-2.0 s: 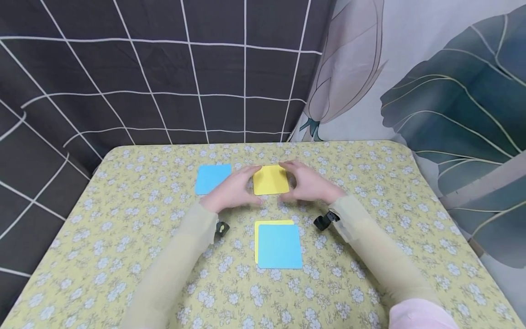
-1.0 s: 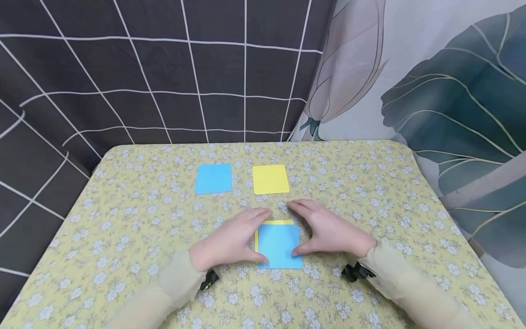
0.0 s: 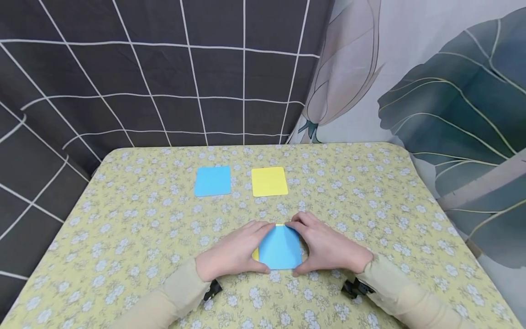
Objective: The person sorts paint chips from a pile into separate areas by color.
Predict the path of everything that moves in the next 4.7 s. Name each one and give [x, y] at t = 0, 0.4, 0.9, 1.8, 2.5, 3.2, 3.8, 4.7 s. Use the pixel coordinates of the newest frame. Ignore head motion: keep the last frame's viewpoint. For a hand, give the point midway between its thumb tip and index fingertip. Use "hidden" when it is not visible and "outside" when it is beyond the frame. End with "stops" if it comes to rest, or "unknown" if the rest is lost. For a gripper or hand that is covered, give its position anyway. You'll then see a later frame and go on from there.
blue square paint chip: [279, 248] [279, 248] [280, 248] [278, 248] [274, 238] [227, 182] [213, 180] [212, 180]
left hand: [277, 248] [277, 243] [274, 247] [272, 245] [270, 237] [223, 181] [208, 179] [229, 192]
right hand: [291, 250] [290, 250] [290, 252] [288, 249] [285, 238] [241, 182] [225, 179] [246, 183]

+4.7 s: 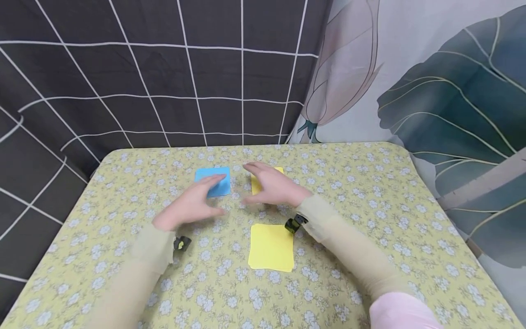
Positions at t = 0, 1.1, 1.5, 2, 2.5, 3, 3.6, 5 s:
yellow square paint chip: [271, 247] [271, 247] [268, 247] [269, 245] [271, 231] [269, 178] stops
left hand: [228, 193] [267, 246] [267, 245] [268, 245] [267, 232] [262, 178] [264, 179] [269, 247]
right hand: [245, 183] [283, 237] [282, 249] [286, 251] [284, 234] [282, 178] [280, 179] [287, 250]

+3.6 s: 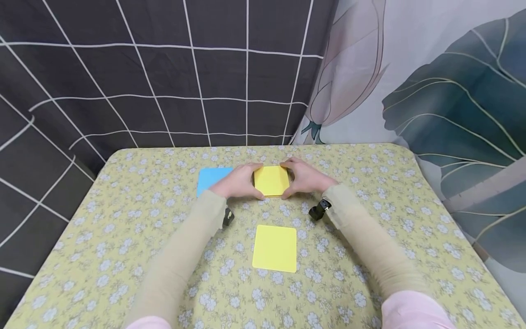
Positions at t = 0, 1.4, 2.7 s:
yellow square paint chip: [275, 249] [274, 248] [276, 198]
left hand: [267, 180] [272, 247] [271, 199]
right hand: [284, 179] [290, 251] [289, 199]

